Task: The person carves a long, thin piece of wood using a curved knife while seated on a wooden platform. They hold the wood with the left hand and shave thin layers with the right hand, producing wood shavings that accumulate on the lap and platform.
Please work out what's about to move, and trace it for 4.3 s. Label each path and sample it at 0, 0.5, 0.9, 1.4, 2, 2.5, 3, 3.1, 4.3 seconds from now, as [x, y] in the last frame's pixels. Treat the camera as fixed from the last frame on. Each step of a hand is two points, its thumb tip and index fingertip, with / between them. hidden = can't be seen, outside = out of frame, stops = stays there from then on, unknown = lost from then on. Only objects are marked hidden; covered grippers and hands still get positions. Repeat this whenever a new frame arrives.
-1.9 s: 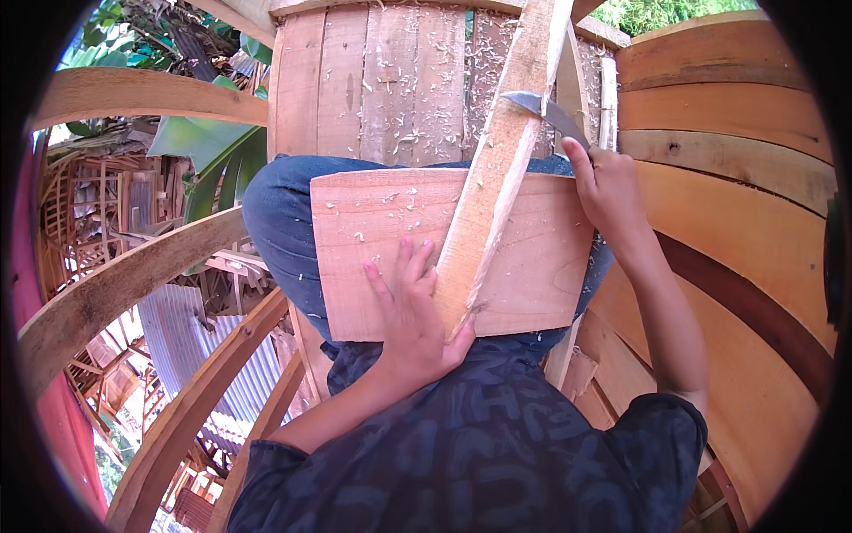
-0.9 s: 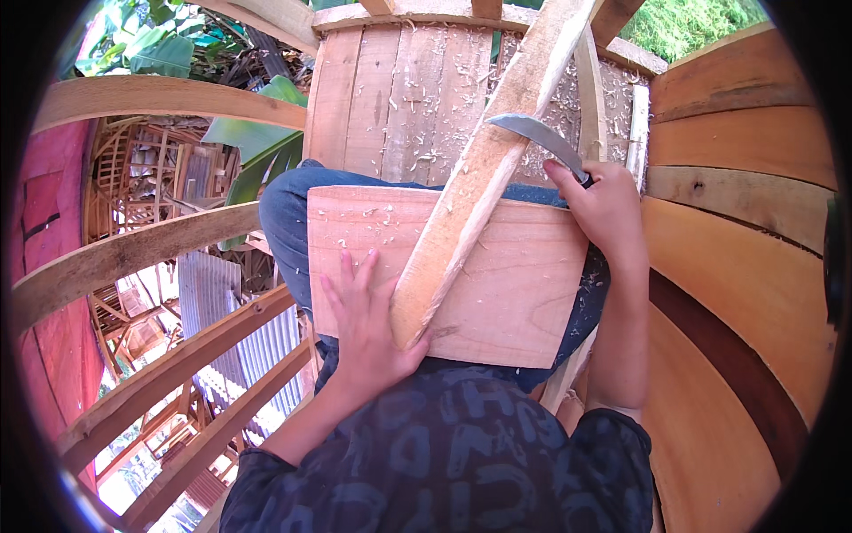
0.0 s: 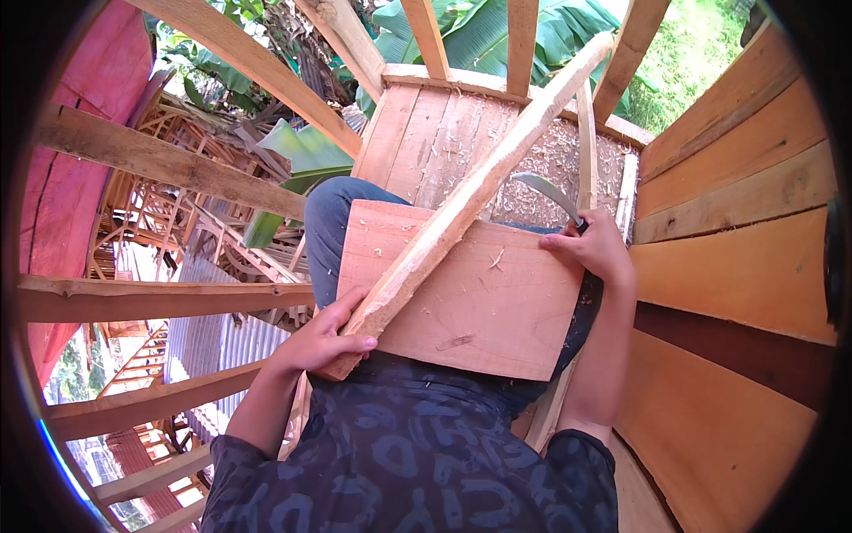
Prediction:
long thin wooden strip: [469, 200] [447, 185] [452, 178] [468, 180] [486, 171] [488, 171] [483, 186] stops
curved knife: [562, 201] [570, 206] [574, 206] [580, 221] [461, 258] [587, 171] [478, 249] [480, 248] [630, 185]
left hand: [376, 343]/[384, 300] [391, 297]/[395, 252] [369, 308]/[376, 264] [392, 330]/[374, 272] [395, 328]/[381, 262] [394, 326]/[383, 262] [395, 329]/[383, 259] [395, 329]/[383, 259] [406, 318]/[393, 250]
right hand: [543, 245]/[572, 242] [553, 244]/[579, 245] [556, 245]/[575, 247] [558, 237]/[573, 257] [451, 269]/[492, 284] [578, 182]/[597, 226] [461, 263]/[505, 275] [479, 248]/[523, 262] [617, 196]/[636, 247]

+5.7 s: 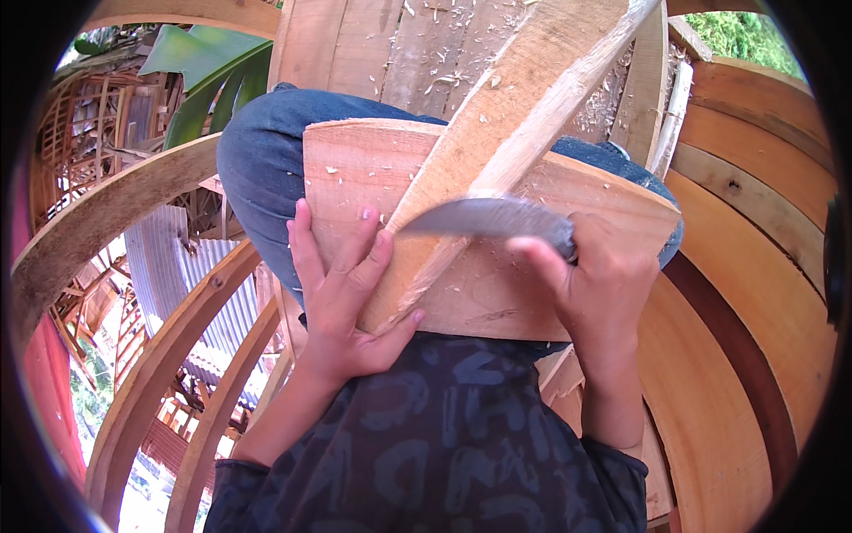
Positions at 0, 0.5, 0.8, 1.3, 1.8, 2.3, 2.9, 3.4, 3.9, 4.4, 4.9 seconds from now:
long thin wooden strip: [527, 100] [528, 112] [525, 118] [525, 118] [519, 106] [509, 120] [516, 113] [513, 115] [525, 122] [539, 121] [537, 114]
curved knife: [522, 220] [730, 130] [646, 211] [736, 144] [547, 184] [496, 242] [732, 171] [521, 216] [583, 209] [715, 158] [532, 209]
right hand: [514, 230]/[587, 252] [722, 145]/[708, 212] [628, 230]/[638, 274] [724, 167]/[705, 215] [533, 218]/[586, 245] [480, 273]/[544, 287] [721, 197]/[710, 248] [517, 243]/[567, 269] [570, 247]/[606, 285] [709, 185]/[696, 247] [524, 234]/[579, 264]

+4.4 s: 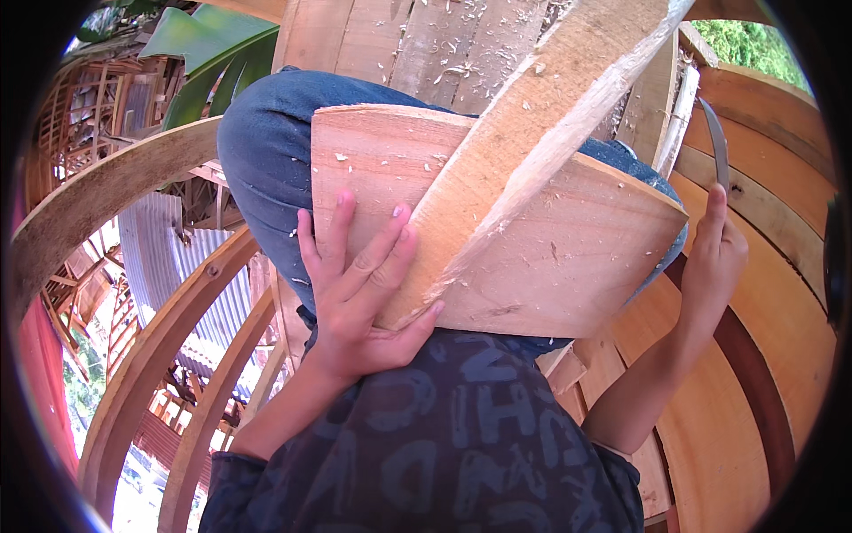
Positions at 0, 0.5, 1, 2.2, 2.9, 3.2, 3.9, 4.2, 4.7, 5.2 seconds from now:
long thin wooden strip: [551, 113] [550, 106] [559, 107] hidden [543, 112] [539, 112] [528, 114] [533, 118] [548, 119] [546, 120]
curved knife: [720, 157] [542, 201] [712, 213] [657, 146] [660, 168] [561, 195] [581, 200] [541, 201] [581, 199] [650, 159]
right hand: [715, 183]/[700, 244] [534, 226]/[587, 257] [663, 230]/[668, 259] [656, 229]/[659, 177] [655, 255]/[661, 206] [600, 266]/[604, 216] [590, 256]/[614, 229] [548, 256]/[581, 244] [580, 247]/[612, 270] [644, 197]/[662, 232]

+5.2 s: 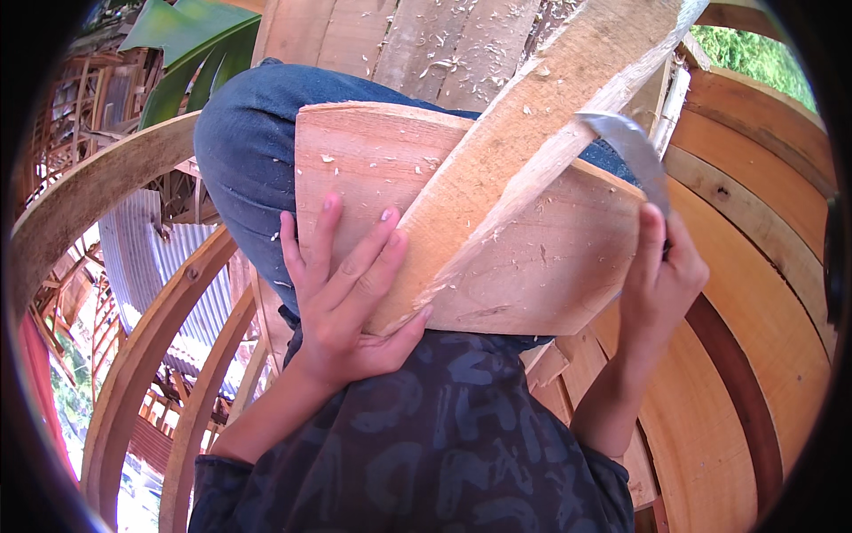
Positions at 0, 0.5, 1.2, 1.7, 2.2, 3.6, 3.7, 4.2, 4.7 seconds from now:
long thin wooden strip: [541, 123] [536, 127] [523, 116] [574, 40] [636, 50] [605, 117] [603, 111] [601, 106] [607, 101]
curved knife: [644, 165] [526, 228] [690, 190] [642, 31] [669, 132] [544, 255] [549, 247] [556, 235] [568, 225]
left hand: [418, 307]/[404, 235] [416, 307]/[404, 231] [407, 302]/[387, 229] [409, 291]/[380, 227] [458, 325]/[450, 210] [481, 328]/[500, 273] [481, 327]/[501, 271] [483, 323]/[499, 275] [486, 323]/[507, 264]
right hand: [636, 204]/[651, 238] [515, 259]/[572, 283] [681, 215]/[660, 260] [564, 57]/[582, 92] [583, 139]/[617, 194] [523, 276]/[580, 282] [525, 267]/[583, 277] [532, 253]/[588, 266] [542, 239]/[595, 255]

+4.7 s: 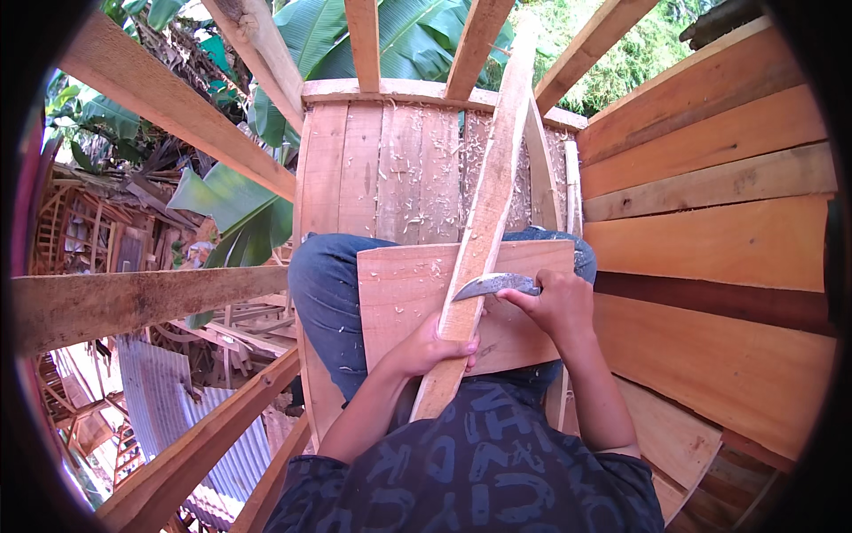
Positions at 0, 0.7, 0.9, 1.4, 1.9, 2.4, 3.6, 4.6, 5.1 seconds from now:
curved knife: [514, 282] [629, 202] [602, 240] [509, 275] [499, 285] [484, 304] [494, 260] [483, 314] [577, 213]
left hand: [479, 347]/[483, 317] [474, 365]/[483, 331] [477, 358]/[486, 323] [472, 357]/[477, 322] [467, 359]/[477, 325] [466, 362]/[477, 328] [452, 378]/[475, 335] [459, 365]/[449, 321] [459, 369]/[446, 319]
right hand: [498, 294]/[545, 295] [614, 216]/[623, 254] [596, 244]/[615, 277] [496, 290]/[544, 292] [493, 299]/[527, 309] [489, 313]/[518, 319] [465, 282]/[462, 272] [472, 333]/[521, 325] [575, 219]/[594, 257]

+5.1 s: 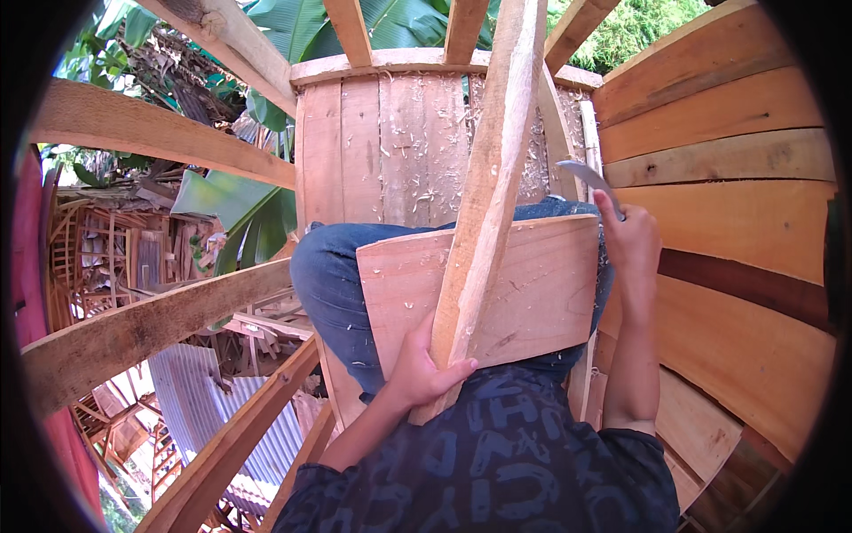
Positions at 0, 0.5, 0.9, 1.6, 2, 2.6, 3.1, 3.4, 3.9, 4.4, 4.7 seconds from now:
long thin wooden strip: [490, 184] [485, 189] [482, 190] [471, 176] [489, 174] [516, 189] [556, 206] [545, 200] [538, 204] [530, 215] [525, 222]
curved knife: [596, 184] [500, 295] [516, 260] [489, 233] [500, 257] [439, 345] [544, 281] [545, 252] [552, 271] [524, 291] [534, 278]
left hand: [475, 362]/[459, 306] [477, 354]/[462, 305] [478, 349]/[461, 297] [450, 340]/[424, 296] [444, 349]/[415, 299] [374, 390]/[358, 339] [450, 367]/[436, 308] [474, 348]/[454, 290] [477, 346]/[462, 288] [475, 343]/[460, 297] [475, 344]/[460, 296]
right hand: [594, 192]/[616, 231] [484, 317]/[540, 298] [511, 259]/[560, 261] [456, 262]/[468, 227] [459, 272]/[467, 249] [401, 356]/[419, 308] [494, 305]/[505, 277] [508, 283]/[514, 262] [538, 290]/[544, 293] [524, 303]/[555, 309] [535, 290]/[562, 297]

